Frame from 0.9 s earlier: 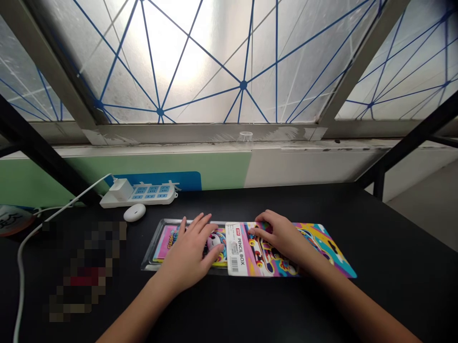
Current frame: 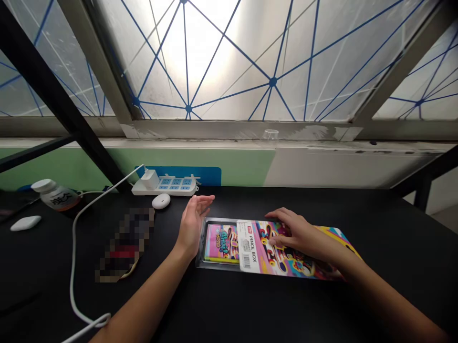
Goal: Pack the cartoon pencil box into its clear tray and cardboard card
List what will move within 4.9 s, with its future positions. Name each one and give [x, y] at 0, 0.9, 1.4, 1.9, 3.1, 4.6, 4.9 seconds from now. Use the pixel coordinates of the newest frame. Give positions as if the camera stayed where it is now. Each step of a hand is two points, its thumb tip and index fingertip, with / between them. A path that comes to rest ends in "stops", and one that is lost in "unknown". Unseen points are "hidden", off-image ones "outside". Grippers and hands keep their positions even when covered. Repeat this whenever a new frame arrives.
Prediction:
cartoon pencil box: [229, 242] [254, 224] [250, 235] [249, 234] [248, 233] [230, 231] [227, 228]
clear plastic tray: [225, 245] [244, 233] [253, 226] [253, 236] [249, 235] [229, 230] [224, 230]
printed cardboard card: [297, 250] [257, 244] [250, 246] [250, 247] [248, 224] [282, 228] [301, 235]
left hand: [196, 196]/[211, 199] [240, 234]/[234, 224] [226, 236]/[231, 237] [234, 240]/[228, 216] [233, 237]/[236, 228] [241, 242]/[233, 211] [232, 237]/[225, 212]
right hand: [268, 239]/[265, 220] [276, 234]/[287, 229] [273, 247]/[272, 248] [263, 256]/[266, 258] [264, 237]/[256, 227] [233, 259]/[224, 221] [263, 241]/[245, 222]

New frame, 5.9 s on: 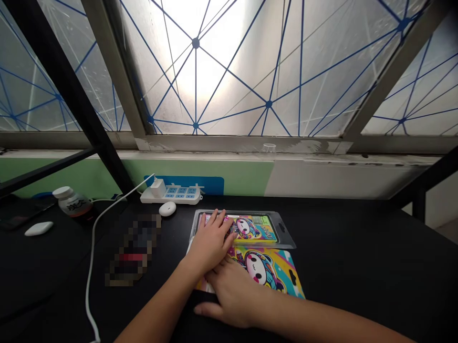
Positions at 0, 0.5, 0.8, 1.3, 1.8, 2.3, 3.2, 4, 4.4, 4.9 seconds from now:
cartoon pencil box: [236, 228] [236, 228] [236, 228] [236, 228] [233, 227] [236, 227] [251, 266] [249, 274] [254, 282] [251, 276]
printed cardboard card: [247, 272] [246, 270] [245, 269] [242, 270] [238, 245] stops
left hand: [235, 233]/[234, 219] [232, 232]/[233, 220] [233, 232]/[233, 220] [231, 235]/[230, 221] [228, 234]/[227, 218] [228, 232]/[225, 215] [212, 270]/[221, 258] [207, 295]/[202, 250] [211, 303]/[200, 246] [207, 287]/[205, 258]
right hand: [195, 314]/[194, 267] [208, 293]/[202, 275] [206, 296]/[205, 280] [206, 297]/[204, 282] [239, 233]/[238, 232] [252, 236]/[251, 219] [302, 282]/[284, 269] [289, 297]/[279, 263] [296, 242]/[288, 241] [299, 298]/[288, 262]

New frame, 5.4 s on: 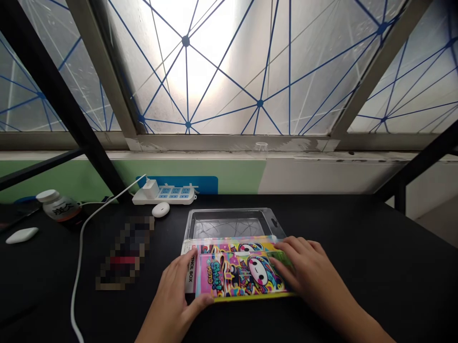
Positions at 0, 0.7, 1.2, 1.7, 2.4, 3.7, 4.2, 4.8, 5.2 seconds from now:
cartoon pencil box: [244, 274] [241, 272] [243, 280] [243, 280] [243, 258] [231, 224] [216, 221] [214, 223] [214, 226]
clear plastic tray: [233, 226] [233, 226] [233, 226] [233, 226] [233, 226] [234, 225] [217, 223] [215, 224] [216, 228]
printed cardboard card: [233, 246] [233, 246] [233, 246] [233, 246] [233, 246] [235, 263] [250, 270] [255, 305] [286, 245]
left hand: [205, 287]/[196, 252] [208, 293]/[198, 248] [195, 288]/[197, 251] [189, 277]/[192, 249] [214, 277]/[196, 233] [232, 223]/[222, 206] [216, 222]/[210, 206] [213, 225]/[211, 209] [214, 228]/[213, 215]
right hand: [272, 258]/[272, 251] [243, 253]/[243, 251] outside/[276, 305] [295, 293]/[285, 258] [294, 275]/[290, 247] [246, 295]/[232, 253] [262, 251]/[262, 255] [260, 248]/[270, 248] [278, 221]/[294, 233]

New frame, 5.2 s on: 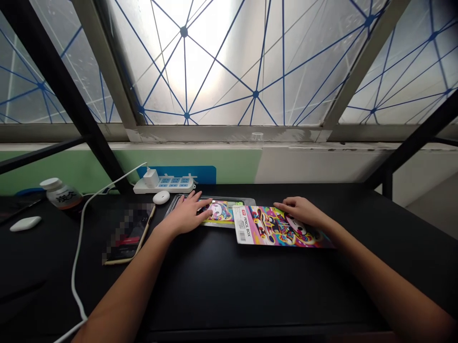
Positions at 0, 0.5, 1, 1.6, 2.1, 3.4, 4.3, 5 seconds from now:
cartoon pencil box: [213, 211] [217, 224] [221, 219] [225, 220] [237, 226] hidden [245, 223] [234, 222]
clear plastic tray: [215, 212] [217, 217] [218, 217] [219, 217] [228, 223] hidden [232, 209] [232, 214]
printed cardboard card: [281, 227] [284, 224] [295, 221] [300, 218] [287, 227] [237, 223] [232, 224] [233, 226]
left hand: [213, 211]/[211, 201] [220, 214]/[217, 202] [220, 215]/[218, 202] [220, 215]/[217, 202] [240, 218]/[237, 205] [214, 200]/[215, 196] [227, 224]/[223, 219] [227, 229]/[230, 198]
right hand: [273, 205]/[287, 216] [257, 211]/[261, 210] [267, 206]/[271, 207] [273, 203]/[278, 202] [257, 207]/[262, 209] [220, 215]/[223, 203] [255, 223]/[252, 224] [246, 219]/[246, 197]

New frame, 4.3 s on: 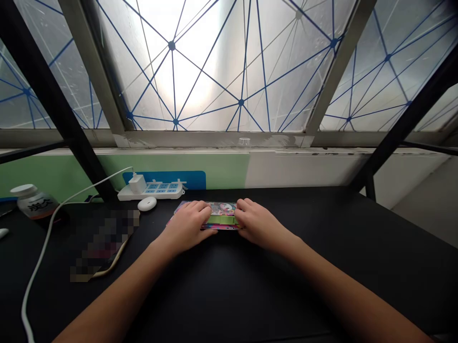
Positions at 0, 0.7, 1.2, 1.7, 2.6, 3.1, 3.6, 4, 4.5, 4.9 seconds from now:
cartoon pencil box: [218, 215] [208, 216] [207, 211] [207, 217] [190, 221] [188, 217] [188, 217] [188, 217] [188, 217] [202, 213]
clear plastic tray: [218, 211] [215, 216] [217, 213] [216, 217] [198, 222] [198, 216] [202, 214] [214, 213] [212, 217] [212, 217]
printed cardboard card: [218, 227] [216, 229] [217, 203] [216, 212] [239, 215] [251, 216] [281, 214] [215, 265] [199, 255] [199, 255]
left hand: [213, 227]/[209, 222] [213, 233]/[216, 200] [210, 217]/[206, 199] [211, 230]/[206, 219] [214, 233]/[207, 203] [201, 217]/[197, 200] [199, 213]/[196, 198] [206, 212]/[204, 200] unknown
right hand: [242, 225]/[238, 226] [233, 221]/[233, 199] [233, 224]/[233, 202] [237, 225]/[229, 214] [243, 226]/[243, 215] [234, 229]/[222, 210] [282, 217]/[259, 200] [195, 292]/[181, 265] [208, 231]/[207, 232] [227, 217]/[228, 205]

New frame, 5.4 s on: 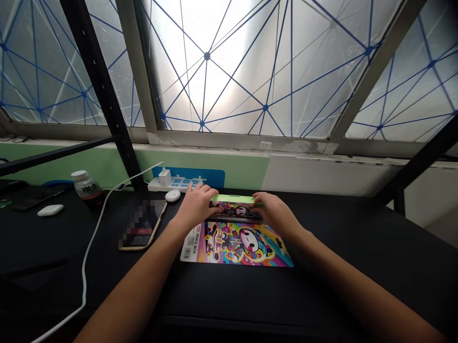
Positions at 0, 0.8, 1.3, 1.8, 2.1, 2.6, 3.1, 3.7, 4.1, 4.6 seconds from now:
cartoon pencil box: [235, 205] [253, 275] [262, 274] [262, 271] [257, 262] [248, 259] [248, 272] [251, 255] [258, 250] [248, 207]
left hand: [222, 205]/[221, 193] [219, 268]/[208, 226] [220, 270]/[203, 222] [214, 252]/[210, 246] [211, 246]/[206, 230] [214, 257]/[203, 219] [199, 235]/[211, 229] [200, 244]/[202, 228] [210, 243]/[200, 219] [223, 208]/[212, 192]
right hand: [255, 208]/[251, 202] [273, 274]/[268, 244] [285, 234]/[277, 233] [282, 251]/[284, 251] [276, 238]/[289, 253] [236, 234]/[239, 232] [244, 248]/[242, 239] [290, 266]/[281, 247] [287, 263]/[282, 234] [270, 214]/[267, 201]

